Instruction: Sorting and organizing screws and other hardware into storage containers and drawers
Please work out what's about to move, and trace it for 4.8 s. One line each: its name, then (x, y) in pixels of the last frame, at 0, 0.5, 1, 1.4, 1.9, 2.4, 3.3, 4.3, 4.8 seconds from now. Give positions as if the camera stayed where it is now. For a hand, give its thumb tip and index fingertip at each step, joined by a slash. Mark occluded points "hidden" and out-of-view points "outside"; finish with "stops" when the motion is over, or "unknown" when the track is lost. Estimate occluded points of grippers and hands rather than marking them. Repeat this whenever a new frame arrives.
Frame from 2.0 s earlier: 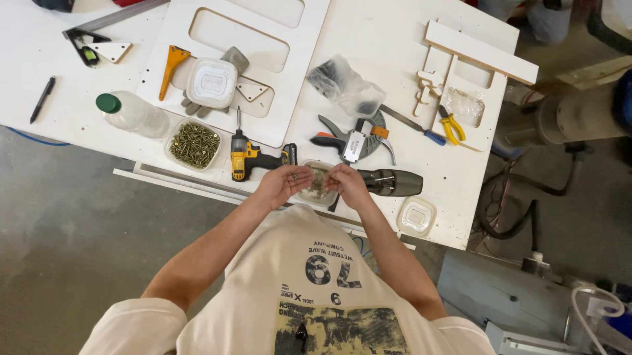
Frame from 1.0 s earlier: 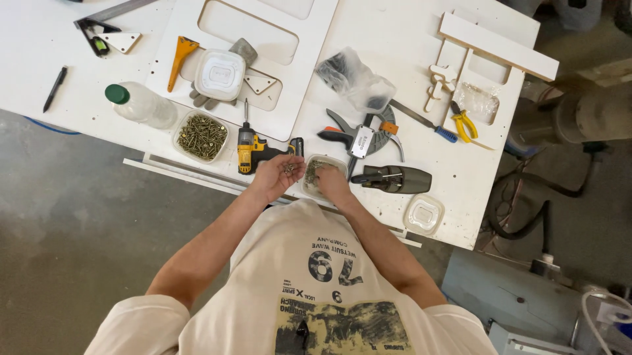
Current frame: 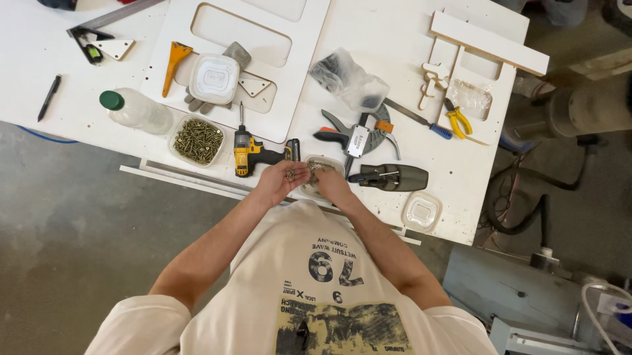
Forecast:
handful of small screws: (291, 175) (292, 176) (290, 175) (299, 172) (359, 140) (358, 98) hidden hidden hidden
left hand: (294, 162)/(304, 165) (293, 163)/(305, 165) (293, 163)/(304, 165) (300, 158)/(311, 162) (351, 179)/(354, 156) (287, 183)/(287, 172) (294, 190)/(293, 184) (312, 162)/(325, 163) (314, 163)/(323, 149)
right hand: (319, 181)/(315, 173) (321, 183)/(316, 175) (320, 181)/(319, 176) (321, 162)/(318, 156) (369, 128)/(357, 125) (359, 88)/(358, 84) (310, 186)/(301, 178) (323, 173)/(318, 166) (315, 176)/(321, 167)

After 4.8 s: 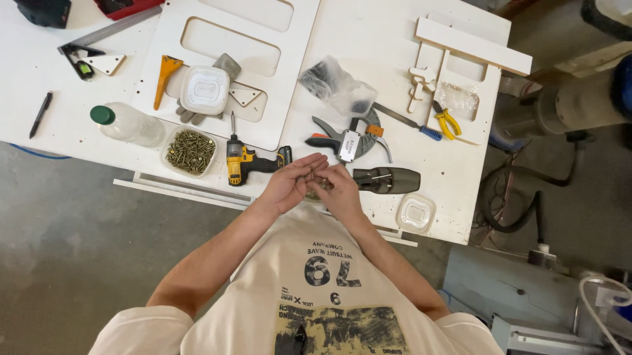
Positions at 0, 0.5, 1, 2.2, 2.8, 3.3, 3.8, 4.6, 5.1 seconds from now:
handful of small screws: (317, 180) (311, 178) (310, 175) (321, 179) (320, 178) (321, 176) (323, 177) (332, 174) (329, 166)
left hand: (310, 169)/(318, 155) (309, 170)/(318, 155) (306, 167)/(314, 153) (318, 170)/(328, 161) (323, 162)/(331, 145) (328, 160)/(337, 145) (331, 161)/(344, 147) (325, 163)/(343, 147) (328, 155)/(338, 135)
right hand: (311, 182)/(316, 172) (317, 176)/(317, 172) (316, 169)/(317, 167) (326, 163)/(321, 164) (327, 160)/(322, 164) (328, 159)/(321, 162) (330, 159)/(324, 162) (334, 151)/(328, 154) (338, 151)/(330, 153)

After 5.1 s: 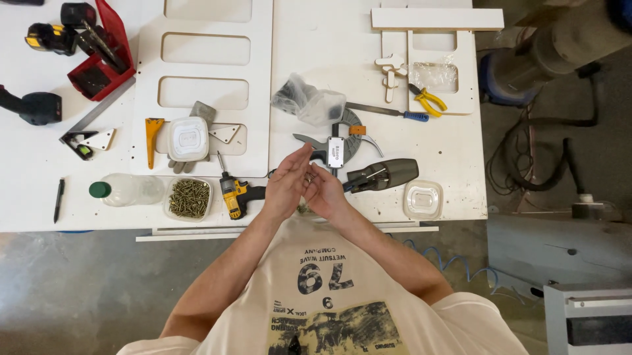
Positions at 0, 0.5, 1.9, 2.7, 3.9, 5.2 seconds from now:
handful of small screws: (310, 178) (308, 178) (308, 178) (334, 144) hidden hidden
left hand: (301, 170)/(305, 149) (303, 180)/(312, 152) (302, 172)/(309, 156) (280, 191)/(283, 185) (277, 195)/(281, 195) (289, 178)/(305, 177)
right hand: (315, 162)/(307, 166) (315, 161)/(306, 164) (313, 162)/(302, 164) (336, 132)/(331, 137) (315, 201)/(306, 192) (302, 195)/(298, 190)

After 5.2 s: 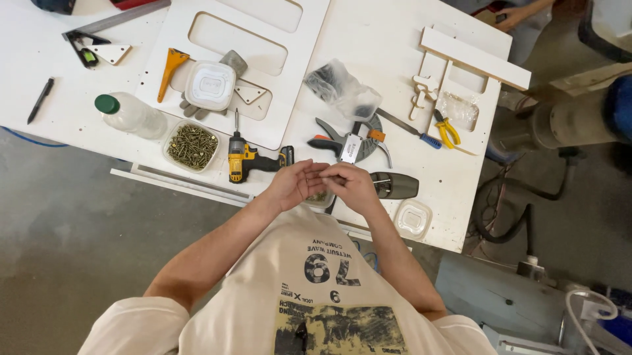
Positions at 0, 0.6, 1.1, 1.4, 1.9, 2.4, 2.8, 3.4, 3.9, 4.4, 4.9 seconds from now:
clear tub of small screws: (319, 196) (319, 196) (319, 196) (319, 196) (319, 196) (319, 196) (319, 196) (328, 179) (320, 179) (306, 192) (302, 199)
white square plastic lid: (413, 219) (413, 219) (413, 219) (413, 219) (413, 219) (413, 219) (413, 219) (413, 219) (416, 219) (331, 193) (311, 192)
handful of small screws: (315, 179) (317, 179) (317, 179) (318, 178) (317, 178) (320, 180) (358, 129) hidden hidden hidden hidden
left hand: (311, 160)/(326, 164) (312, 161)/(330, 164) (314, 161)/(330, 163) (315, 162)/(331, 164) (315, 162)/(331, 164) (318, 164)/(333, 167) (356, 122)/(361, 125) (292, 173)/(292, 174) (296, 190)/(291, 186) (292, 197)/(292, 195) (289, 200)/(287, 194)
right hand: (324, 180)/(322, 174) (328, 178)/(324, 171) (327, 179)/(324, 171) (329, 177)/(326, 169) (328, 180)/(326, 173) (330, 180)/(331, 170) (369, 183)/(370, 177) (342, 186)/(342, 179) (426, 230)/(430, 233) (349, 204)/(354, 203) (328, 204)/(330, 205)

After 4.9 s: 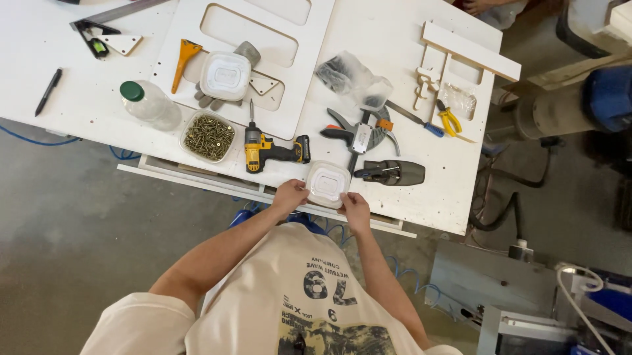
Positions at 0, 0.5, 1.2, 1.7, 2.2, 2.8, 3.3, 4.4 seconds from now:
clear tub of small screws: (327, 186) (325, 190) (341, 225) (328, 247) (270, 278) (267, 300) (291, 252) hidden
white square plastic lid: (327, 183) (324, 187) (333, 222) (319, 243) (266, 272) (265, 292) (289, 246) hidden
left hand: (308, 191)/(304, 186) (306, 192)/(300, 185) (324, 197)/(311, 199) (297, 227)/(289, 241) (242, 269)/(241, 285) (246, 286)/(240, 297) (261, 280)/(254, 270) (262, 287)/(251, 275)
right hand: (344, 194)/(344, 195) (337, 197)/(341, 197) (342, 192)/(337, 191) (329, 218)/(336, 230) (313, 238)/(321, 214) (295, 272)/(294, 268) (302, 255)/(304, 252) (284, 189)/(287, 184)

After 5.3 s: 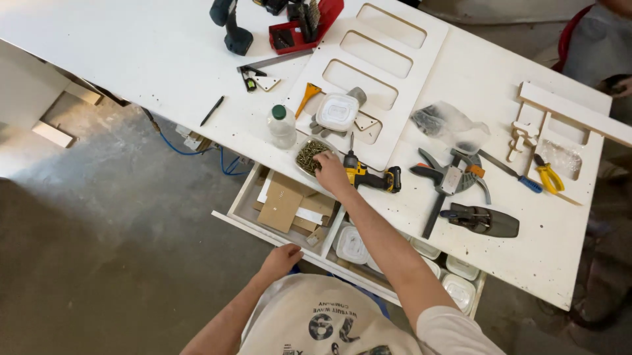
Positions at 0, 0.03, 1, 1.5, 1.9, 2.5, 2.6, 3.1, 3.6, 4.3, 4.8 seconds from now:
clear tub of long brass screws: (314, 157) (312, 159) (309, 164) (309, 162) (308, 161) (308, 157) (307, 155) (303, 141) stops
handful of long brass screws: hidden hidden hidden hidden hidden (327, 157) (327, 156) (310, 165) (309, 174) (308, 183) (307, 187)
left hand: (302, 255)/(300, 250) (298, 253)/(296, 247) (306, 171)/(304, 159) (307, 176)/(306, 161) (307, 176)/(306, 160) (305, 176)/(305, 161) (303, 170)/(303, 159) (307, 153)/(316, 155) (308, 156)/(321, 158) (311, 167)/(326, 167) (312, 172)/(326, 172)
right hand: (317, 170)/(313, 159) (315, 167)/(310, 156) (314, 168)/(309, 153) (317, 165)/(314, 157) (318, 164)/(315, 158) (323, 161)/(323, 158) (323, 161)/(323, 158) (304, 168)/(297, 156) (318, 170)/(313, 160) (325, 175)/(322, 169) (334, 178)/(330, 171)

